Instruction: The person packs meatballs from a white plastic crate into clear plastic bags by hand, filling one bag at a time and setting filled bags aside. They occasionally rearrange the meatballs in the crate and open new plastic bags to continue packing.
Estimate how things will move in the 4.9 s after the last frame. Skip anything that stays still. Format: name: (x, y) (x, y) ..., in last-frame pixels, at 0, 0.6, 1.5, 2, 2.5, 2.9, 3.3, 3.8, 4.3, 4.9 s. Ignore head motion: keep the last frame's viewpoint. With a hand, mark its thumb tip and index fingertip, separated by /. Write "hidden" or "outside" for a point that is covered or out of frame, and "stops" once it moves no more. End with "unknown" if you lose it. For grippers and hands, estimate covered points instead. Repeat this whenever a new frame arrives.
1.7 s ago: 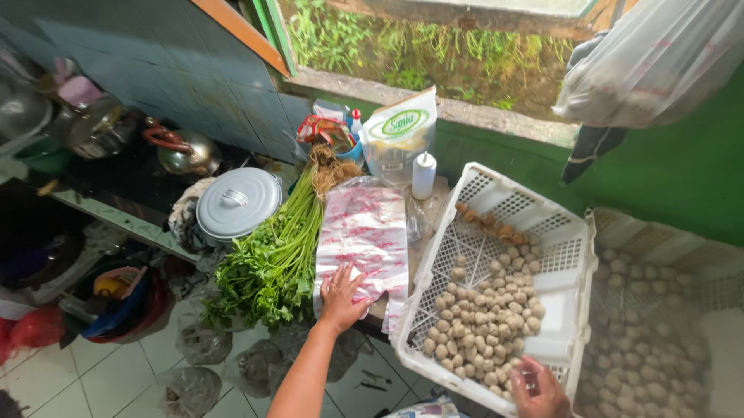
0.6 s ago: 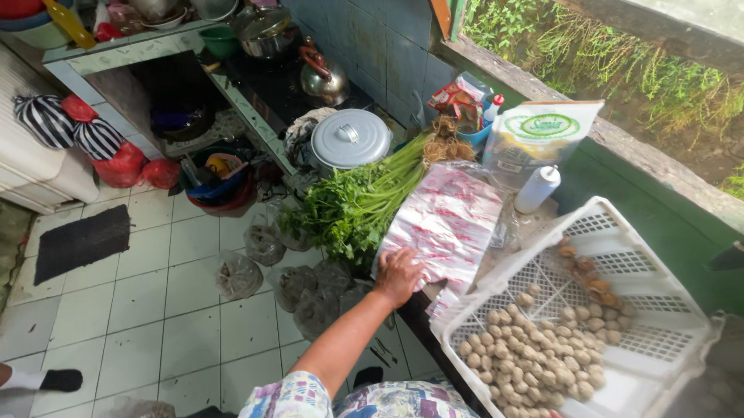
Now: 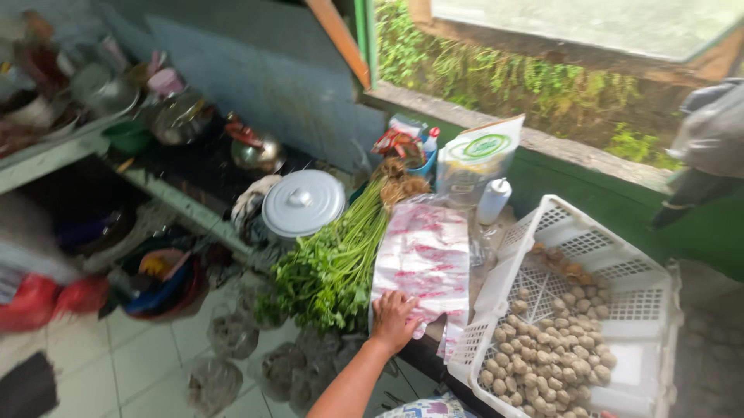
clear plastic bag with pink print: (423, 261) (423, 261) (423, 261) (423, 261) (423, 261) (423, 261) (430, 258) (422, 284) (421, 285) (407, 377)
left hand: (422, 317)/(419, 300) (423, 309)/(420, 307) (426, 301)/(423, 297) (426, 310)/(426, 301) (421, 287)/(420, 282) (432, 275)/(422, 248) (423, 258)/(422, 255) (424, 341)/(420, 342) (421, 345)/(420, 339) (375, 378)/(386, 386)
right hand: (575, 377)/(590, 369) (590, 399)/(608, 391) outside outside outside outside outside outside (439, 340)/(437, 328) (427, 241)/(427, 226)

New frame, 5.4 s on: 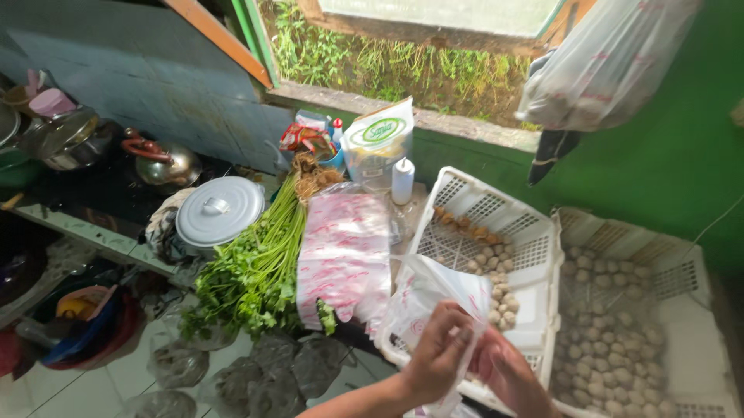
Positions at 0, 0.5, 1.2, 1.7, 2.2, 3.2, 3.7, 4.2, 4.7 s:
clear plastic bag with pink print: (432, 308) (515, 346) (481, 317) (463, 292) (504, 345) (438, 303) (484, 305) (469, 315) (454, 299)
left hand: (467, 332)/(468, 332) (508, 350)/(496, 326) (437, 302)/(448, 299) (424, 281)/(421, 261) (465, 335)/(466, 304) (439, 311)/(451, 311) (467, 312)/(443, 280) (447, 296)/(441, 267) (434, 285)/(440, 276)
right hand: (499, 348)/(465, 321) (564, 409)/(555, 385) (549, 339)/(550, 335) (535, 340)/(540, 322) (559, 357)/(573, 338) (455, 331)/(461, 312) (539, 282)/(550, 274) (477, 293)/(499, 265) (459, 332)/(446, 288)

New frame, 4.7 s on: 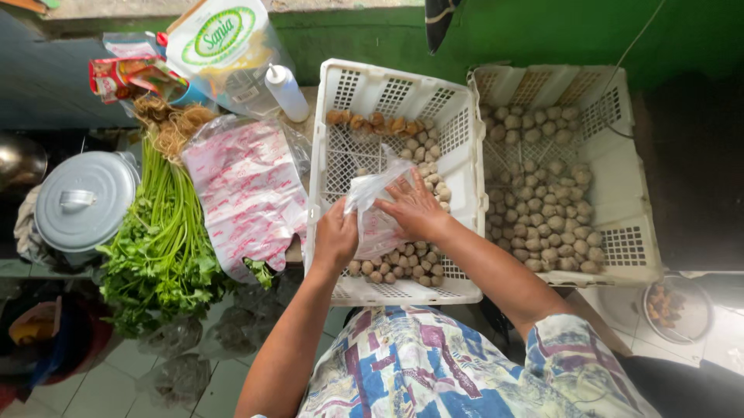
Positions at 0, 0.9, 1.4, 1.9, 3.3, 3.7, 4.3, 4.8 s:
clear plastic bag with pink print: (379, 211) (374, 220) (371, 232) (374, 233) (383, 243) (374, 244) (374, 241) (383, 242)
left hand: (351, 207)/(356, 193) (359, 257)/(353, 235) (344, 253)/(341, 234) (346, 256)/(344, 238) (373, 281)/(362, 270) (364, 292)/(363, 266) (377, 279)/(361, 251) (365, 266)/(356, 240)
right hand: (397, 237)/(373, 199) (430, 228)/(415, 222) (383, 204)/(386, 176) (424, 213)/(410, 200) (377, 219)/(366, 205) (402, 208)/(402, 204) (416, 248)/(411, 237) (408, 221)/(408, 207)

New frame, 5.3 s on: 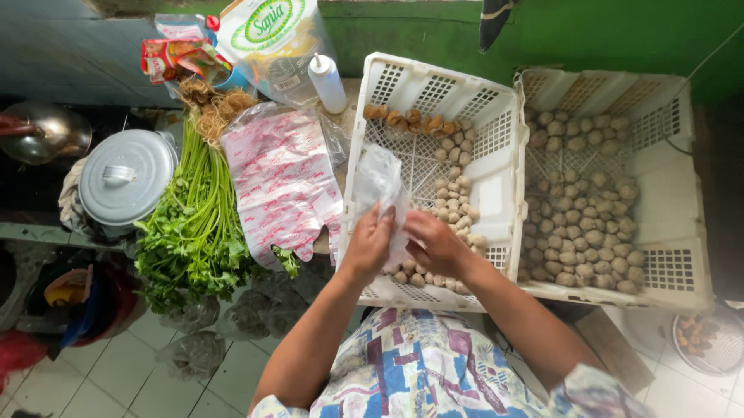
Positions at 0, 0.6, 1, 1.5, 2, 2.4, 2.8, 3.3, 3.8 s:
clear plastic bag with pink print: (381, 203) (395, 225) (421, 194) (426, 217) (420, 207) (420, 213) (419, 213) (418, 211) (411, 212)
left hand: (391, 212)/(402, 205) (382, 224)/(368, 195) (387, 202)/(373, 162) (397, 212)/(393, 181) (394, 204)/(390, 183) (391, 209)/(391, 187) (388, 209)/(388, 189) (384, 215)/(381, 198) (382, 223)/(380, 205)
right hand: (406, 245)/(400, 231) (403, 206)/(407, 196) (447, 194)/(451, 166) (446, 240)/(443, 207) (399, 223)/(394, 213) (464, 265)/(459, 255) (468, 268)/(454, 258) (465, 268)/(462, 258) (463, 263)/(458, 240)

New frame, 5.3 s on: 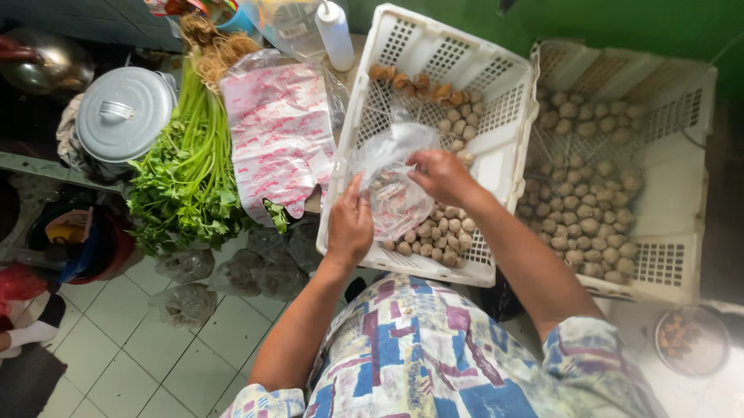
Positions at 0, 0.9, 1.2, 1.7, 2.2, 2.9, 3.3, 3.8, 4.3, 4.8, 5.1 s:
clear plastic bag with pink print: (395, 180) (396, 175) (392, 176) (391, 175) (389, 176) (395, 136) (389, 160) (395, 182) (407, 183) stops
left hand: (366, 191)/(363, 172) (364, 197)/(364, 179) (363, 197)/(363, 180) (362, 196)/(361, 177) (368, 196)/(366, 179) (380, 124)/(380, 110) (374, 179)/(376, 162) (361, 186)/(363, 173) (368, 194)/(365, 179) (375, 199)/(376, 181) (374, 198)/(376, 181)
right hand: (408, 178)/(408, 168) (452, 212)/(448, 210) (440, 225)/(436, 211) (455, 231)/(453, 229) (427, 203)/(418, 187) (376, 210)/(369, 176) (439, 258)/(424, 244) (411, 182)/(402, 164) (447, 260)/(436, 255) (443, 238)/(436, 232) (443, 228)/(437, 212)

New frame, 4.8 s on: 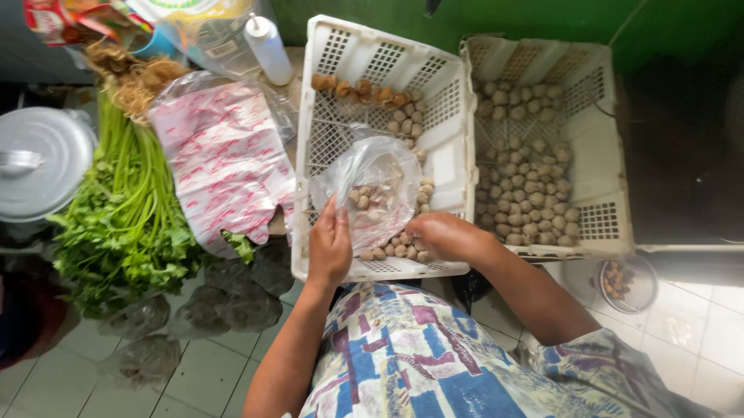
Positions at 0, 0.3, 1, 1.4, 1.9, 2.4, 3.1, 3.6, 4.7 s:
right hand: (414, 235)/(406, 230) (413, 225)/(404, 211) (416, 215)/(414, 209) (429, 225)/(419, 224) (425, 241)/(408, 234) (413, 236)/(402, 228) (427, 232)/(425, 232) (431, 239)/(423, 234) (399, 227)/(395, 221)

